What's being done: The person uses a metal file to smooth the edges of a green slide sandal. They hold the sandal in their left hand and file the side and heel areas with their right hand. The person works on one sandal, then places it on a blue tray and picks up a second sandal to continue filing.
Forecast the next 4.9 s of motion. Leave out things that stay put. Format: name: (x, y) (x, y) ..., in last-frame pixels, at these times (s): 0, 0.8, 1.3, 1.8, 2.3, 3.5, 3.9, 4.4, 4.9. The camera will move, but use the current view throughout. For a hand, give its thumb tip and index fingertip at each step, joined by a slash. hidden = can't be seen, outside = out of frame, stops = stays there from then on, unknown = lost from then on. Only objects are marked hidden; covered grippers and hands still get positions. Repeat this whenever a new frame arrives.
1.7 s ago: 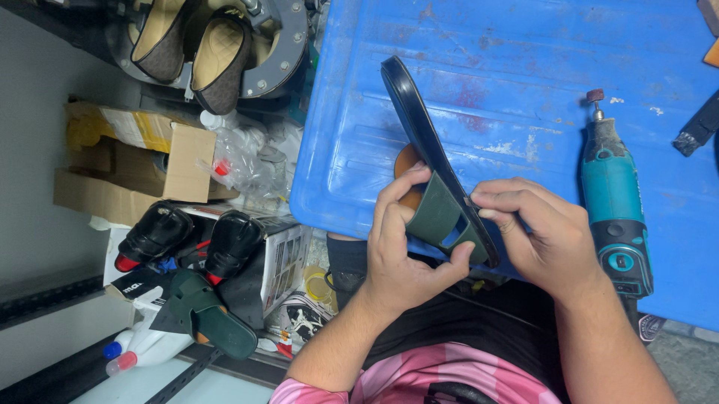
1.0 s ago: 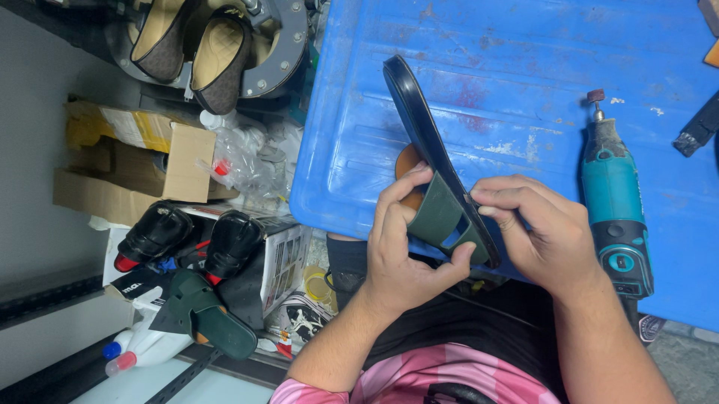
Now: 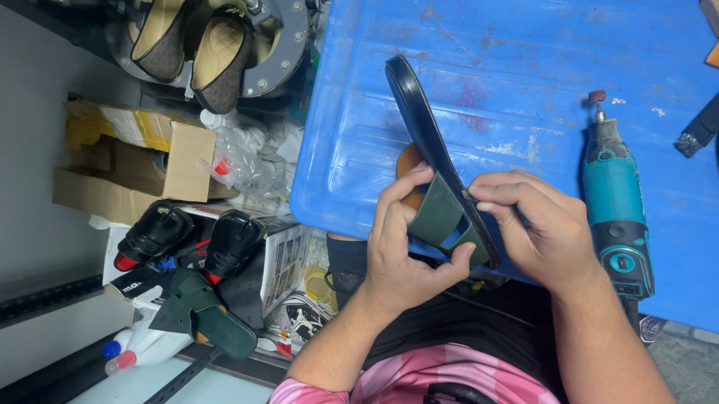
right hand: (486, 199)/(483, 192) (483, 197)/(480, 190) (479, 194)/(479, 187) (481, 191)/(477, 188) (480, 190)/(476, 187) (476, 185)/(474, 182) (477, 182)/(473, 179) stops

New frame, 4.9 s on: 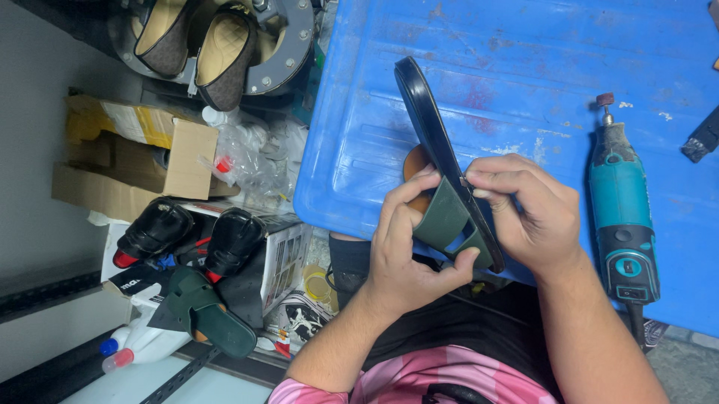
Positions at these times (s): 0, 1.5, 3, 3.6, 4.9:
green slide sandal: (446, 182) (456, 216) (463, 216) stops
slim gray metal blade tool: (492, 193) (495, 216) (499, 210) (500, 208) (499, 204)
left hand: (472, 249)/(432, 226) (471, 280)/(437, 240) (475, 283)/(445, 231) (480, 285)/(447, 233) (482, 287)/(453, 229)
right hand: (480, 180)/(477, 178) (483, 206)/(481, 200) (487, 198)/(484, 193) (488, 197)/(486, 192) (488, 190)/(487, 186)

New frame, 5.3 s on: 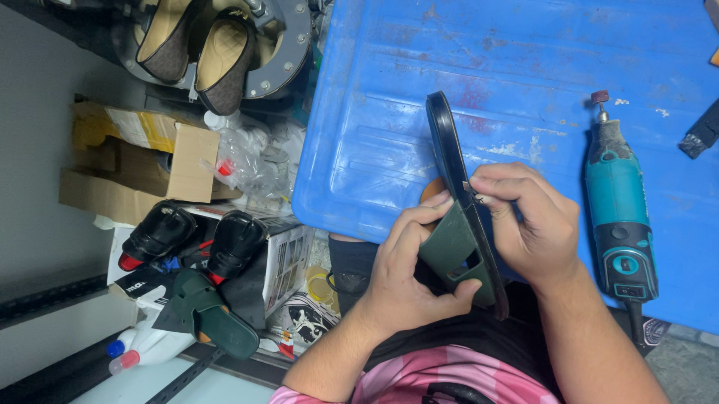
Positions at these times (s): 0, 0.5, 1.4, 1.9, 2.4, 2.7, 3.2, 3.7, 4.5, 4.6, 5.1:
green slide sandal: (462, 215) (461, 216) (462, 217) (470, 221) (443, 193) (479, 178) (486, 171) (477, 164) (462, 186) (454, 187) (465, 185)
slim gray metal blade tool: (495, 199) (495, 198) (495, 195) (515, 185) (528, 214) (536, 231) (541, 232) (569, 281) (584, 279) (582, 281) (574, 272)
left hand: (479, 284)/(448, 227) (479, 286)/(448, 228) (478, 286)/(449, 230) (484, 295)/(453, 253) (438, 239)/(417, 215) (464, 223)/(444, 203) (478, 213)/(463, 179) (477, 203)/(450, 184) (459, 222)/(412, 147) (447, 217)/(401, 145) (440, 218)/(407, 152)
right hand: (482, 184)/(482, 181) (484, 184)/(483, 181) (482, 181)/(483, 180) (499, 169)/(499, 168) (537, 194)/(555, 158) (500, 246)/(521, 186) (507, 214)/(532, 171) (508, 284)/(529, 245) (524, 275)/(554, 240) (527, 271)/(552, 241) (520, 255)/(548, 214)

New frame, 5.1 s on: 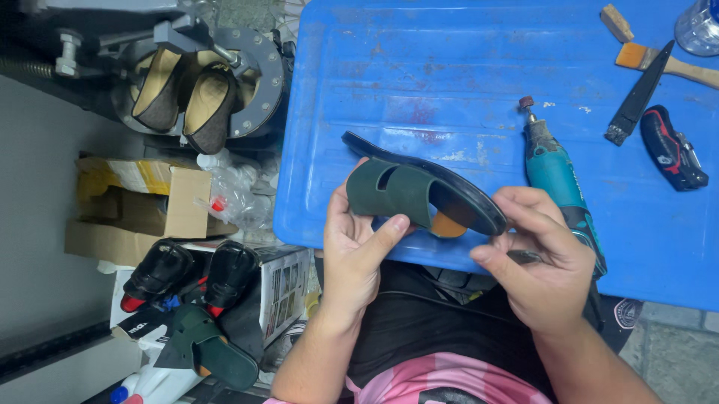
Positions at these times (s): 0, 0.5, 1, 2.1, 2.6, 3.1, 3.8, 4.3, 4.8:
green slide sandal: (421, 191) (453, 234) (431, 288) (406, 286) (404, 282) (426, 285) (429, 290) stops
slim gray metal blade tool: (526, 257) (581, 285) (511, 296) (531, 289) (461, 313) (461, 312) (464, 306) (466, 304) (493, 314)
left hand: (402, 221)/(370, 168) (458, 279)/(429, 201) (443, 292)/(433, 267) (406, 297)/(401, 273) (398, 322)/(394, 294) (420, 316)/(420, 289) (426, 310)/(427, 286) (428, 311)/(428, 285) (435, 308)/(429, 280)
right hand: (479, 248)/(496, 208) (520, 268)/(519, 239) (464, 297)/(459, 267) (489, 282)/(491, 274) (464, 288)/(465, 273) (464, 322)/(463, 311) (470, 314)/(462, 301) (469, 313)/(463, 300) (458, 314)/(455, 286)

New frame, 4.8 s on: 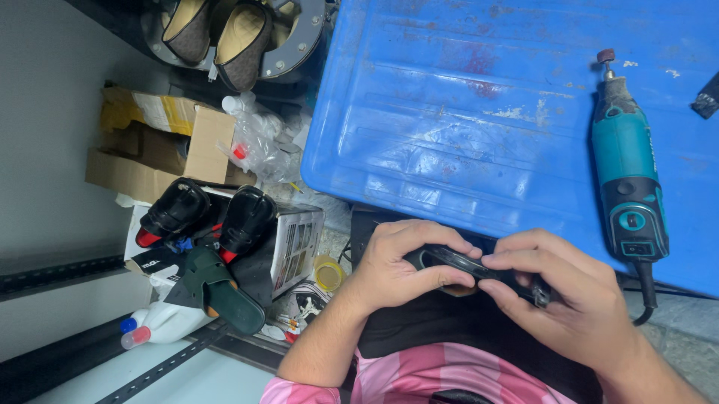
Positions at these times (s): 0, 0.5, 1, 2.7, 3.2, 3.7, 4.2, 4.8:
green slide sandal: (452, 267) (454, 269) (403, 164) (410, 89) stops
green slide sandal: (221, 293) (221, 293) (221, 293) (221, 293) (209, 306) (234, 231) (536, 144) (536, 138)
slim gray metal blade tool: (530, 291) (528, 287) (566, 229) hidden hidden hidden outside outside
left hand: (465, 278)/(463, 249) (467, 273)/(467, 251) (355, 80)/(362, 61) (259, 233)/(242, 227) (235, 289)/(223, 310) (249, 238)/(258, 229) (527, 170)/(537, 173) (519, 153)/(528, 163)
right hand: (489, 287)/(491, 257) (486, 278)/(486, 256) (560, 219)/(573, 193) unknown

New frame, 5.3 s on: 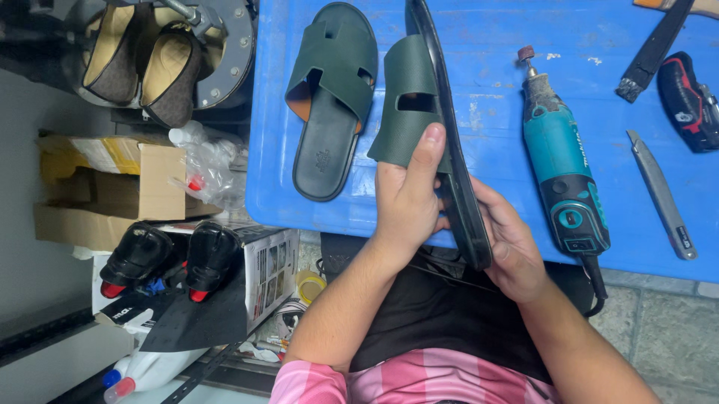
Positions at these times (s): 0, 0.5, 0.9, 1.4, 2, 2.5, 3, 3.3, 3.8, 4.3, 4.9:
green slide sandal: (429, 129) (434, 150) (457, 169) (422, 175) (426, 150) (444, 139) (423, 133) (439, 129) (423, 123) (429, 135) (428, 138)
slim gray metal blade tool: (661, 195) (661, 195) (661, 195) (661, 195) (661, 195) (661, 195) (661, 195) (652, 173) (697, 219) (512, 261) (504, 259)
left hand: (433, 131)/(445, 145) (386, 144)/(426, 125) (410, 170)/(456, 164) (441, 201)/(446, 195) (442, 164)/(444, 170) (450, 200)/(433, 202) (438, 196)/(410, 169) (456, 185)/(421, 156) (444, 168)/(424, 143) (442, 174)/(430, 153) (441, 175)/(430, 154)
right hand: (496, 245)/(461, 175) (479, 230)/(471, 159) (497, 215)/(474, 156) (466, 249)/(448, 179) (479, 254)/(458, 172) (471, 235)/(484, 181) (542, 251)/(541, 219) (642, 188)/(670, 168) (672, 232)/(677, 219) (495, 264)/(503, 236) (489, 261)/(494, 234)

